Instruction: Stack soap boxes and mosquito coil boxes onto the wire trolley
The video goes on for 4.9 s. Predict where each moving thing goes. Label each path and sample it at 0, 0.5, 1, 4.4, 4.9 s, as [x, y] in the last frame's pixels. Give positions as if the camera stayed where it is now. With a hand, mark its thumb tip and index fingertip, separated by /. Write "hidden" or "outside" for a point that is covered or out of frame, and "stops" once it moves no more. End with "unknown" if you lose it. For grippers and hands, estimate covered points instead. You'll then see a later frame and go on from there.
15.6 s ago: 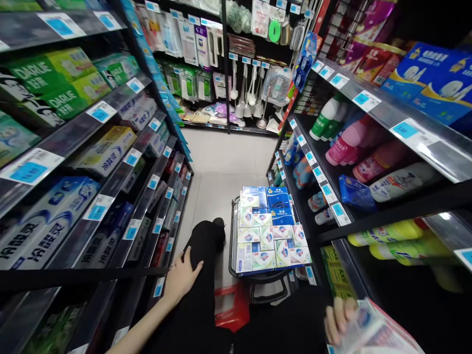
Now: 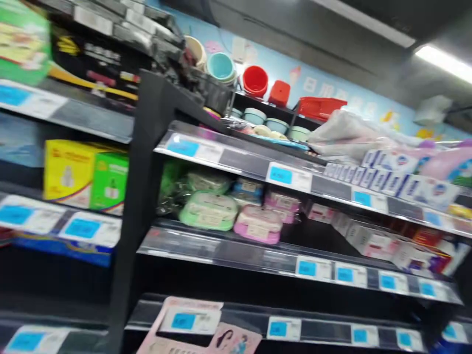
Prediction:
bunch of white and blue soap boxes: [428, 192] [428, 192] [423, 185] outside outside

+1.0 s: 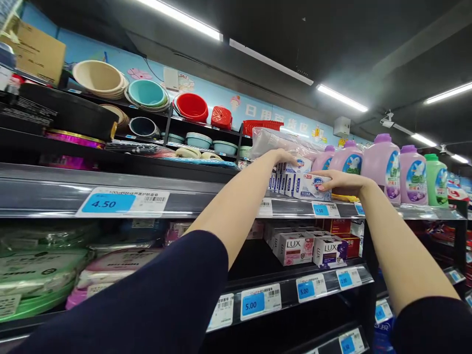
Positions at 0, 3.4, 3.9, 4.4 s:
bunch of white and blue soap boxes: [311, 186] outside outside outside
right hand: [317, 189]/[303, 179] outside unknown

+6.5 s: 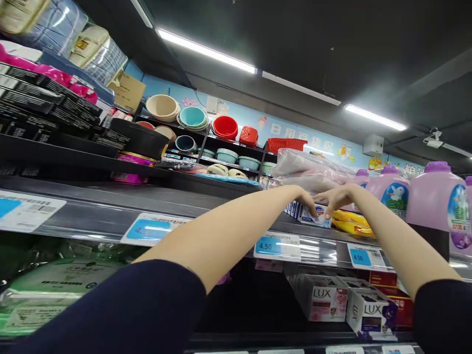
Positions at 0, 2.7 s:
bunch of white and blue soap boxes: [311, 213] [216, 199]
left hand: [325, 222]/[314, 213] [217, 205]/[215, 207]
right hand: [321, 215]/[310, 202] [304, 213]/[298, 200]

